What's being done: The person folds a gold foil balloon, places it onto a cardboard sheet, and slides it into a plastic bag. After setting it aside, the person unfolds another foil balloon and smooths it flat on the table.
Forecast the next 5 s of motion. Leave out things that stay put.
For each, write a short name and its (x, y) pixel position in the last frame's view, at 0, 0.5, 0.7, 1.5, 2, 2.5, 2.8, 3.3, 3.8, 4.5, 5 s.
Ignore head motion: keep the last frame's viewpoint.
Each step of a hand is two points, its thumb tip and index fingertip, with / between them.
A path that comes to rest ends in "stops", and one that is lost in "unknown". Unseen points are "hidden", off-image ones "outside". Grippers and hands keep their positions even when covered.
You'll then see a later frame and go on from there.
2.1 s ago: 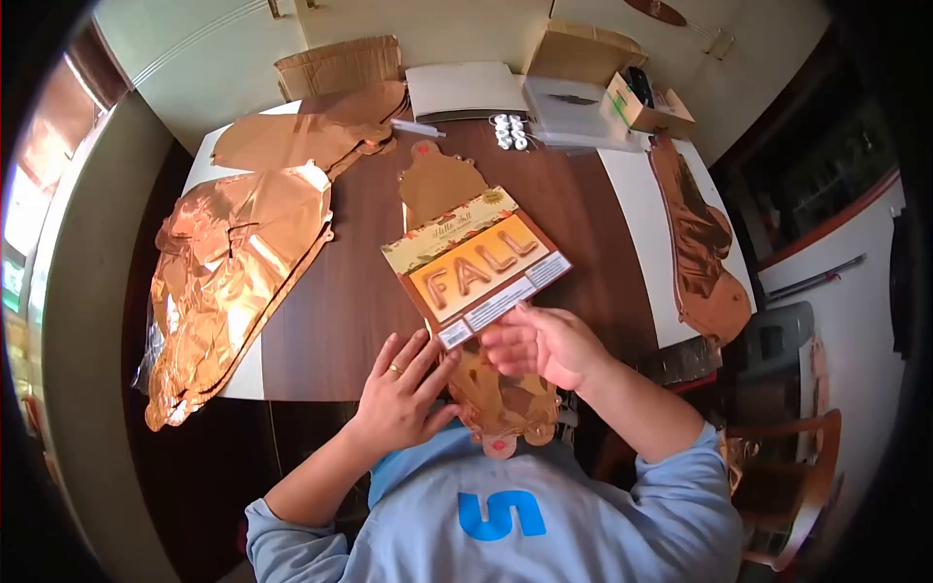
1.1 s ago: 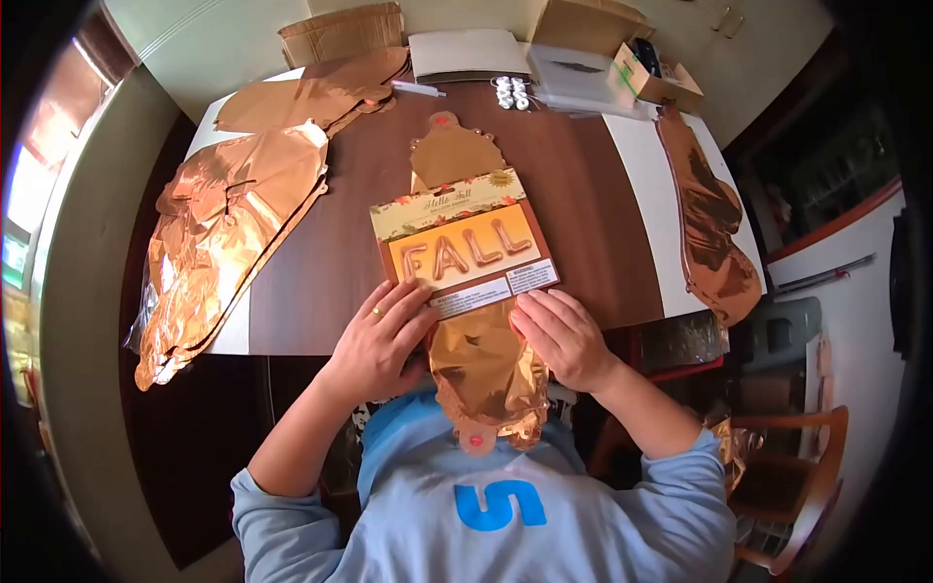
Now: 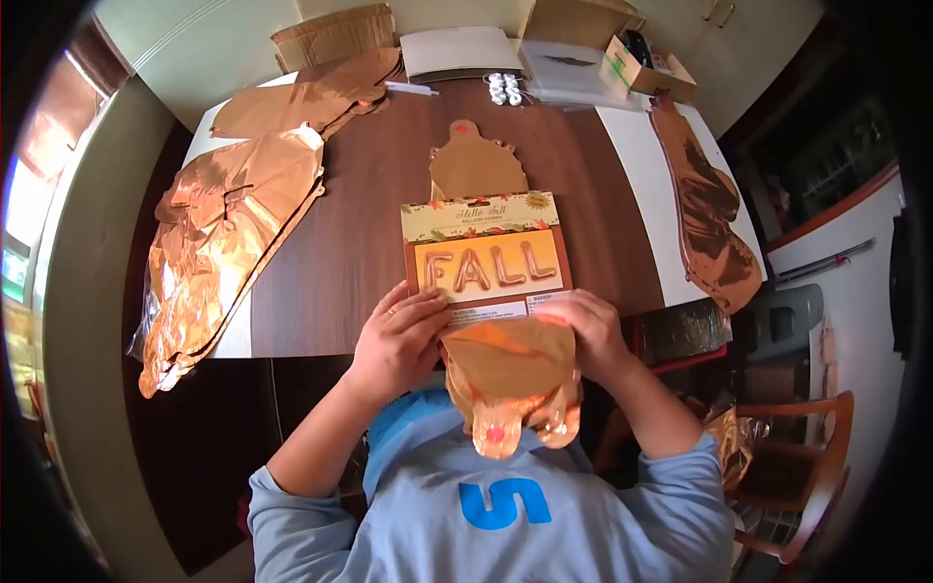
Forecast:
gold foil balloon: (499, 338) (481, 229) (494, 219) (507, 241) (508, 217) (496, 227) (500, 184) (500, 184) (500, 232) (498, 234) (508, 241)
FALL printed cardboard sheet: (487, 261) (496, 257) (496, 257) (496, 257) (506, 255) (554, 118) (508, 295) (506, 290) (633, 227) stops
left hand: (443, 335)/(448, 312) (492, 359)/(505, 306) (498, 369)/(511, 295) (525, 243)/(542, 190) (501, 365)/(525, 295) (494, 383)/(520, 316) (486, 437)/(499, 434) (480, 344)/(475, 274) (456, 363)/(466, 311) (453, 349)/(464, 299) (459, 346)/(466, 294)
right hand: (544, 328)/(541, 313) (530, 287)/(539, 230) (543, 294)/(535, 254) (497, 378)/(494, 313) (562, 218)/(585, 203) (645, 103)/(642, 100) (590, 218)/(586, 217) (570, 222)/(574, 227) (695, 193)/(700, 191) (554, 314)/(553, 309) (542, 319)/(551, 330)

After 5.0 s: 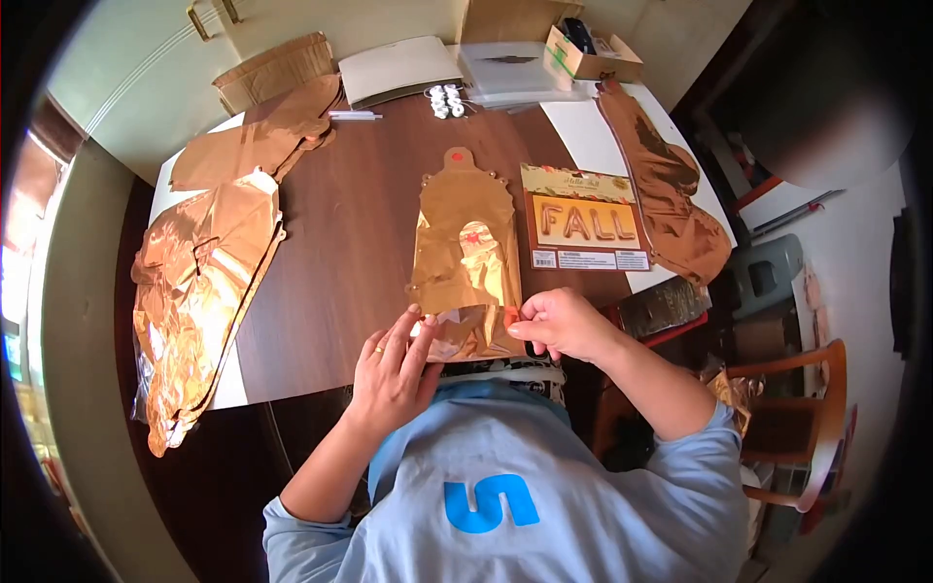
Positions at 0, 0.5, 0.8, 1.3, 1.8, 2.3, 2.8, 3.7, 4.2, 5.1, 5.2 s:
left hand: (434, 365)/(432, 318) (390, 309)/(412, 264) (405, 280)/(421, 236) (413, 299)/(412, 241) (419, 306)/(414, 241) (415, 309)/(427, 264) (428, 316)/(421, 244) (424, 320)/(407, 258) (428, 344)/(418, 276) stops
right hand: (509, 329)/(520, 336) (519, 320)/(529, 328) (522, 305)/(533, 314) (525, 293)/(533, 305) (528, 289)/(537, 301) (532, 291)/(540, 301) (532, 294)/(539, 305) (534, 293)/(539, 299) (533, 307)/(543, 309) (460, 401)/(446, 351) (462, 401)/(447, 350)

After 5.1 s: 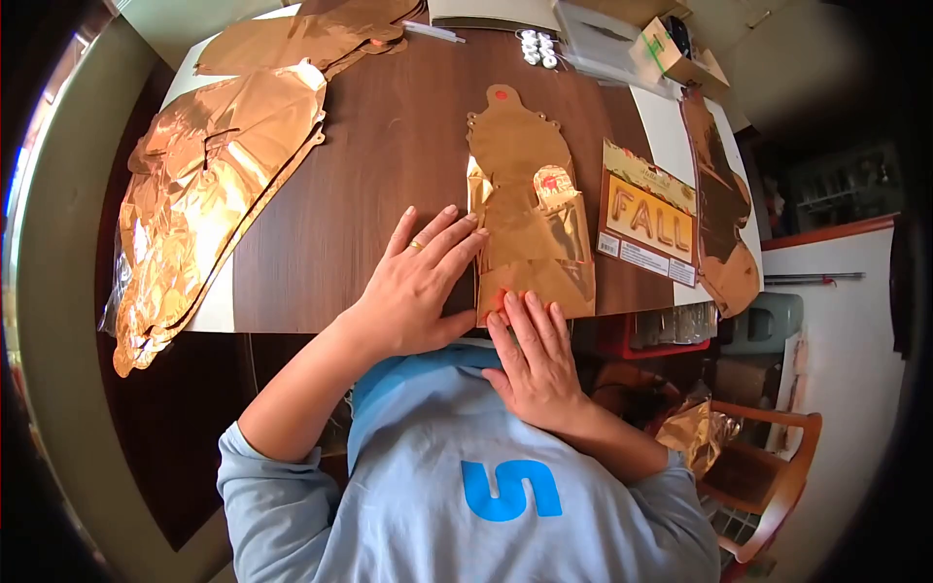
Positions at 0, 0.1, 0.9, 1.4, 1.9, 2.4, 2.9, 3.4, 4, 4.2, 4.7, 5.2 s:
gold foil balloon: (526, 211) (528, 211) (531, 209) (529, 210) (538, 205) (541, 219) (544, 200) (531, 198) (533, 222) (536, 232) (502, 233) (490, 217)
left hand: (470, 311)/(484, 233) (470, 311)/(485, 231) (468, 314)/(477, 220) (499, 354)/(520, 273) (535, 350)/(560, 271) (555, 259)/(589, 209) (534, 350)/(545, 263) (519, 347)/(539, 265) (480, 349)/(510, 314) (500, 357)/(518, 326) (500, 352)/(524, 306) (459, 328)/(486, 299)

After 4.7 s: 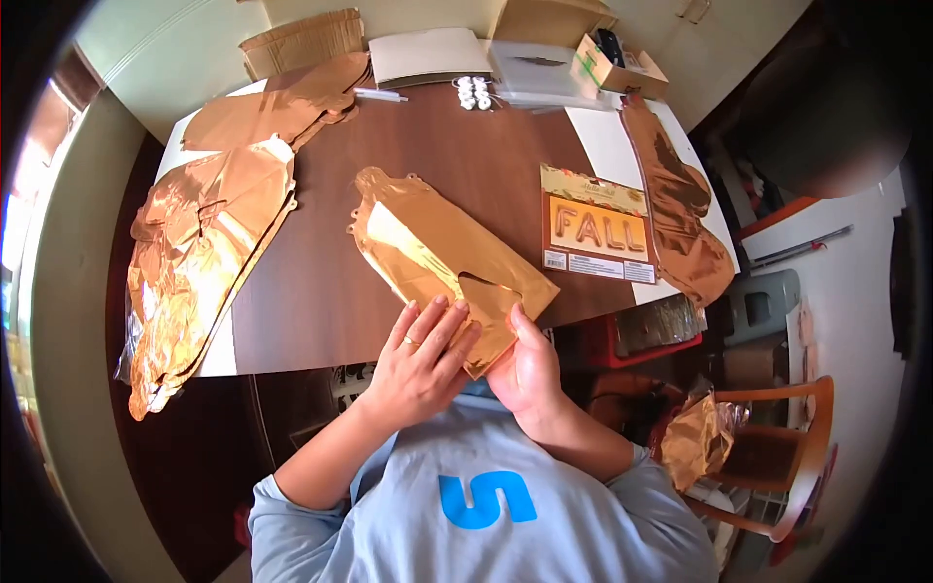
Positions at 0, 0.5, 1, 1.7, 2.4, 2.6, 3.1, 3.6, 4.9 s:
gold foil balloon: (448, 265) (435, 253) (423, 239) (428, 239) (432, 234) (436, 232) (438, 230) (444, 233) (450, 233)
left hand: (464, 369)/(474, 325) (423, 352)/(443, 324) (408, 324)/(421, 295) (406, 288)/(375, 241) (408, 308)/(415, 290) (408, 309)/(414, 289) (402, 288)/(404, 268) (431, 328)/(419, 272) (466, 333)/(437, 266)
right hand: (518, 301)/(488, 286) (483, 369)/(484, 329) (448, 339)/(436, 318) (440, 342)/(425, 319) (433, 343)/(420, 313) (427, 359)/(415, 314) (422, 387)/(413, 330) (425, 389)/(423, 334) (532, 309)/(534, 300)

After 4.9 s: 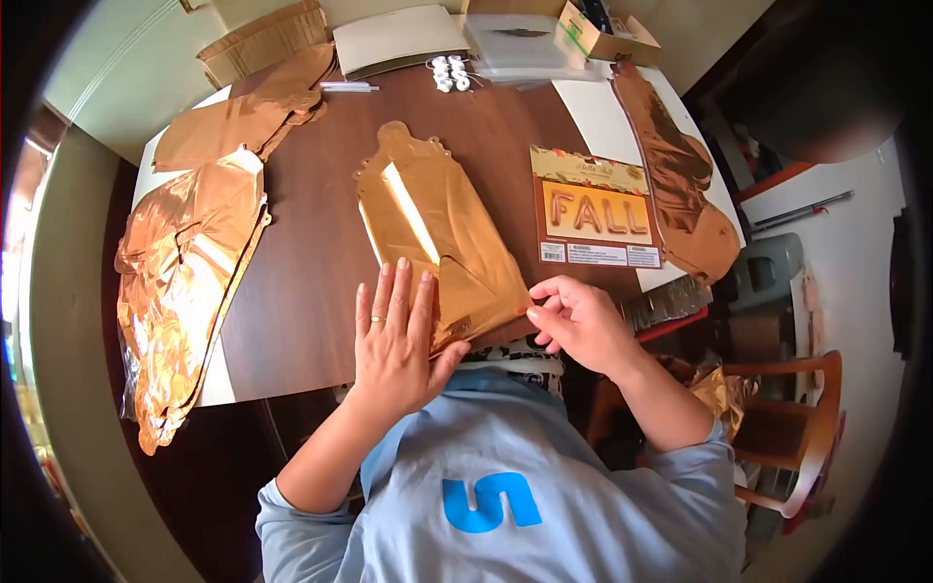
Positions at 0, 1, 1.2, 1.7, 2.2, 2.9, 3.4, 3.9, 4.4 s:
gold foil balloon: (434, 236) (448, 258) (444, 256) (423, 250) (420, 252) (430, 264) (437, 264) (436, 261) (427, 246)
left hand: (461, 343)/(423, 275) (447, 377)/(440, 305) (446, 374)/(437, 303) (445, 370)/(437, 296) (443, 381)/(473, 333) unknown
right hand: (530, 311)/(532, 299) (517, 340)/(512, 333) (512, 327)/(516, 323) (514, 306)/(513, 261) (521, 315)/(505, 291) (527, 348)/(523, 334) (521, 351)/(515, 352) (526, 336)/(524, 346) (518, 308)/(521, 288)

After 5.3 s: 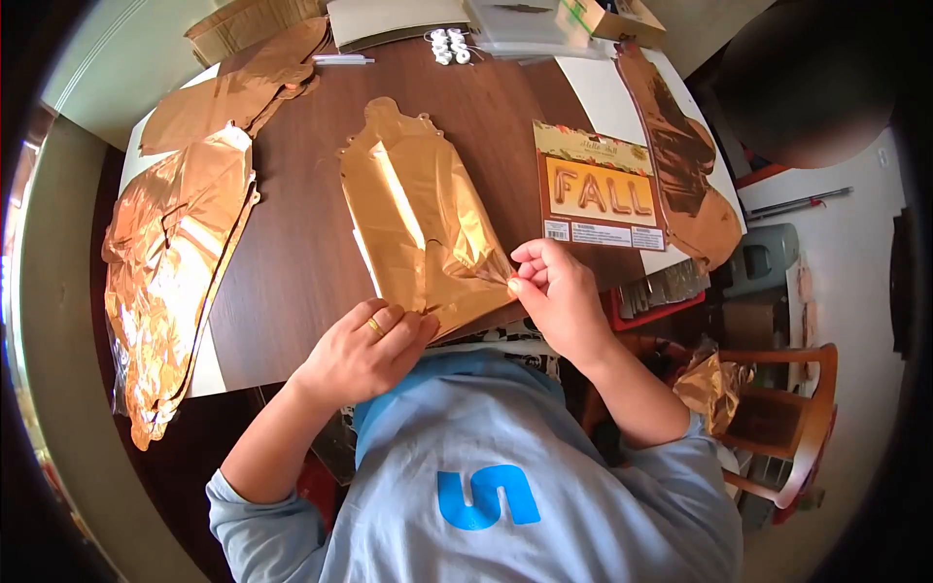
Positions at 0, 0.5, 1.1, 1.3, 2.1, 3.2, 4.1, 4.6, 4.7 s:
gold foil balloon: (421, 222) (422, 223) (422, 222) (424, 222) (436, 232) (425, 224) (394, 234) (450, 244) (449, 252)
FALL printed cardboard sheet: (599, 187) (599, 187) (599, 187) (599, 187) (599, 187) (599, 187) (691, 205) (473, 299) (475, 315)
left hand: (410, 338)/(430, 318) (412, 363)/(430, 326) (411, 365)/(424, 330) (410, 354)/(422, 323) (443, 239)/(463, 161) (453, 245)/(458, 182) (397, 342)/(404, 307) (459, 353)/(468, 318) (454, 363)/(467, 330)
right hand: (516, 279)/(519, 258) (504, 312)/(500, 288) (444, 387)/(424, 327) (450, 383)/(429, 325) (448, 373)/(431, 321) (473, 353)/(430, 320) (728, 292)/(718, 297) (559, 331)/(553, 333) (558, 346)/(537, 339)

